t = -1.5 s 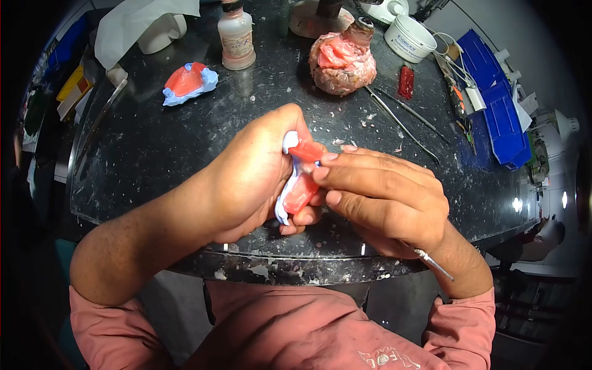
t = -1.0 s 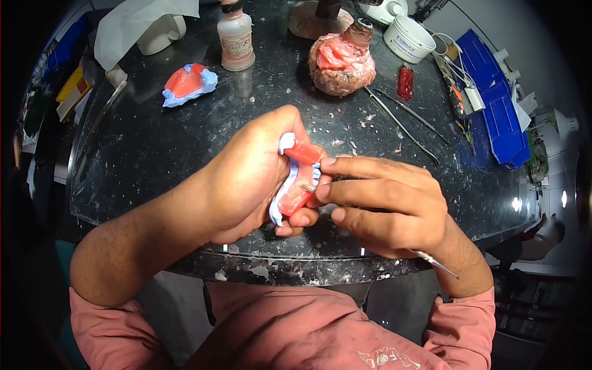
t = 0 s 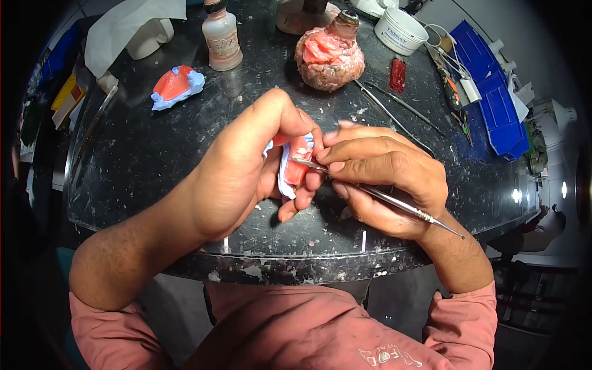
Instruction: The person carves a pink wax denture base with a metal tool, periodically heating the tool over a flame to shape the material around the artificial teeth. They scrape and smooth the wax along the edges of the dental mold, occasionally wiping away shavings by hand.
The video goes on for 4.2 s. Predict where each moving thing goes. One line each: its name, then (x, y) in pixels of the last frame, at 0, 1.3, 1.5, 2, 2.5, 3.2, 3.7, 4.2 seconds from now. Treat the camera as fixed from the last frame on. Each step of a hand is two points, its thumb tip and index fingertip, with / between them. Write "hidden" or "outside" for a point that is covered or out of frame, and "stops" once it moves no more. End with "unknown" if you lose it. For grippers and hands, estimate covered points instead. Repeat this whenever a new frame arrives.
double-ended metal wax carver: (377, 194) (375, 208) (378, 209) (380, 209) (380, 210) (372, 222) (372, 216) (373, 209)
right hand: (336, 183)/(336, 169) (337, 189)/(340, 187) (334, 197)/(339, 193) (335, 194)/(340, 187) (329, 199)/(335, 193) (327, 201)/(325, 198) (326, 206)/(326, 198) (326, 197)/(326, 182)

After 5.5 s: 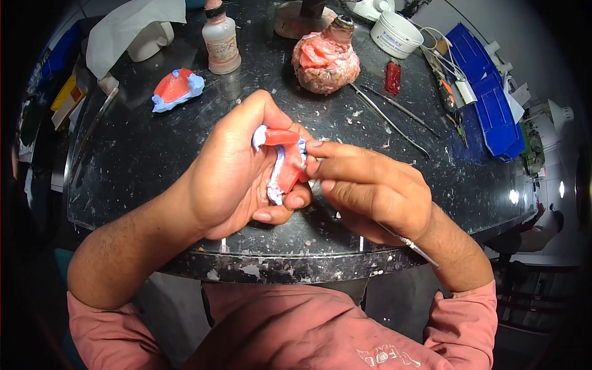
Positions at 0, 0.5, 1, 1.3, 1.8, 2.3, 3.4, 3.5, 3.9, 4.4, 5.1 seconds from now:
U-shaped blue dental cast with pink wax: (289, 161) (286, 162) (286, 167) (286, 166) (287, 164) (287, 165) (289, 149) (289, 151) (294, 134) (287, 113) (325, 143)
double-ended metal wax carver: (368, 213) (363, 210) (359, 213) (357, 220) (364, 211) (362, 218) (381, 220) (377, 211) (407, 232) (449, 106) (468, 98)
left hand: (277, 108)/(316, 151) (284, 108)/(313, 160) (283, 107)/(317, 162) (281, 113)/(314, 165) (282, 112)/(311, 163) (280, 108)/(315, 162) (275, 103)/(320, 128) (277, 104)/(323, 128) (285, 100)/(326, 115) (257, 62)/(326, 113) (302, 73)/(357, 139)
right hand: (331, 197)/(330, 179) (328, 213)/(320, 198) (326, 206)/(320, 188) (327, 210)/(320, 193) (329, 209)/(321, 192) (325, 212)/(319, 192) (328, 204)/(324, 199) (329, 191)/(327, 186) (362, 216)/(332, 158) (423, 114)/(409, 73) (458, 89)/(415, 88)

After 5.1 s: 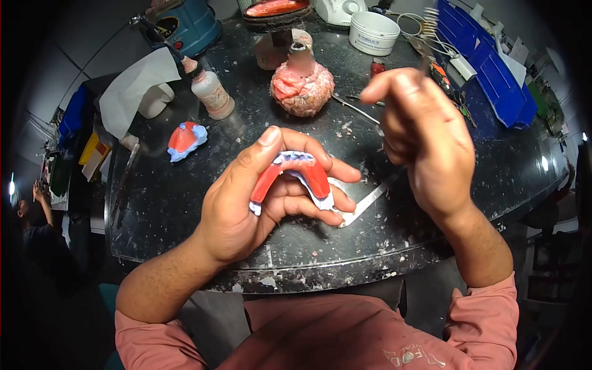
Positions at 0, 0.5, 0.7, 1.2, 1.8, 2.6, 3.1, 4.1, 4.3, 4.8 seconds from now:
U-shaped blue dental cast with pink wax: (291, 168) (269, 144) (263, 141) (266, 139) (296, 155) (300, 184) (296, 184) (295, 188) stops
double-ended metal wax carver: (424, 81) (428, 85) (429, 75) (417, 161) (400, 169) (385, 215) (388, 208) (386, 208) (389, 213) (378, 213)
left hand: (256, 118)/(324, 156) (238, 134)/(312, 128) (226, 125)/(307, 131) (224, 144)/(291, 133) (322, 177)/(298, 98) (304, 215)/(323, 143) (301, 210)/(319, 125) (301, 212)/(324, 138) (298, 213)/(322, 136) (290, 209)/(319, 139)
right hand: (407, 77)/(368, 92) (406, 80)/(373, 66) (422, 75)/(370, 67) (386, 155)/(371, 128) (375, 169)/(373, 154) (352, 241)/(352, 206) (357, 228)/(364, 213) (359, 233)/(365, 215) (352, 234)/(355, 221) (353, 230)/(363, 214)

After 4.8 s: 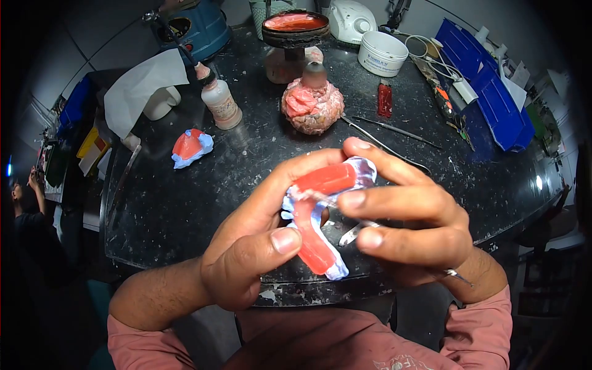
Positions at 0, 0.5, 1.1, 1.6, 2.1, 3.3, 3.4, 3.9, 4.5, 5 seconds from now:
U-shaped blue dental cast with pink wax: (308, 211) (306, 216) (306, 219) (310, 210) (313, 208) (320, 211) (320, 211) (319, 211) (314, 213) (313, 200)
double-ended metal wax carver: (388, 238) (383, 246) (397, 258) (395, 251) (403, 248) (402, 246) (398, 236) (400, 243) (394, 259) (408, 212)
left hand: (317, 235)/(332, 161) (317, 238)/(328, 159) (311, 241)/(328, 155) (305, 220)/(333, 159) (315, 214)/(329, 155) (325, 227)/(340, 158) unknown
right hand: (363, 252)/(377, 239) (359, 259)/(365, 255) (359, 275)/(371, 266) (355, 271)/(366, 260) (360, 270)/(374, 245) (366, 243)/(380, 232) (367, 242)/(382, 232) (362, 253)/(382, 239) (358, 272)/(372, 265) (378, 241)/(400, 217)

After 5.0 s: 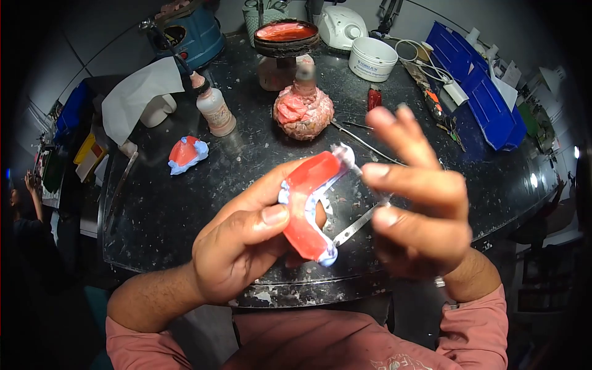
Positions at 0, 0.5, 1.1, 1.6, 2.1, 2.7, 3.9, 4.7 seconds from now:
U-shaped blue dental cast with pink wax: (302, 202) (304, 180) (299, 184) (303, 194) (303, 193) (299, 191) (293, 175) (296, 167)
double-ended metal wax carver: (392, 211) (481, 192) (442, 164) (387, 224) (393, 220) (395, 214) (411, 206) (400, 211)
left hand: (286, 198)/(322, 161) (313, 205)/(311, 142) (325, 227)/(290, 116) (334, 249)/(311, 132) (332, 239)/(309, 135) (325, 242)/(307, 132) (261, 192)/(319, 150) (276, 178)/(312, 151)
right hand: (366, 239)/(384, 215) (458, 162)/(447, 143) (435, 176)/(393, 161) (347, 224)/(347, 216) (352, 222)/(354, 217) (368, 233)/(365, 211) (407, 220)/(381, 189) (349, 204)/(355, 186)

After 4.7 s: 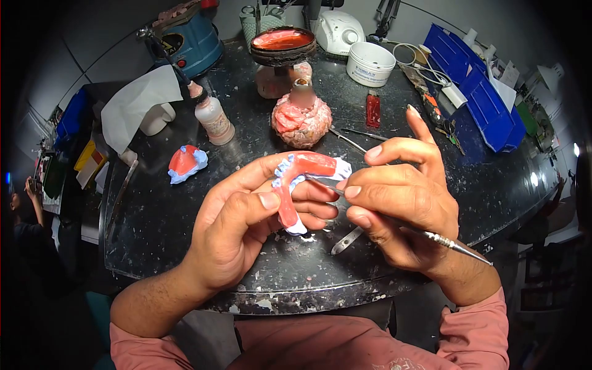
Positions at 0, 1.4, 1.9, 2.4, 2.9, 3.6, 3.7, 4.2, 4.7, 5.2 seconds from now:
U-shaped blue dental cast with pink wax: (294, 178) (295, 177) (292, 178) (292, 182) (293, 182) (293, 189) (296, 206) (285, 182) (285, 167) (294, 176)
double-ended metal wax carver: (398, 220) (412, 220) (407, 219) (401, 226) (409, 222) (439, 241) (456, 247) (474, 172) (407, 218) (408, 213)
left hand: (273, 190)/(310, 161) (274, 183)/(305, 157) (270, 184)/(306, 162) (268, 188)/(309, 165) (269, 192)/(311, 160) (271, 195)/(304, 159) (267, 231)/(305, 173) (253, 186)/(303, 157) (255, 171)/(297, 142) (266, 185)/(301, 146)
right hand: (347, 214)/(352, 196) (361, 207)/(359, 193) (347, 224)/(349, 195) (341, 230)/(343, 202) (350, 236)/(351, 208) (414, 267)/(411, 232) (448, 283)/(451, 239) (469, 175)/(440, 108) (364, 224)/(372, 197) (358, 216)/(367, 198)

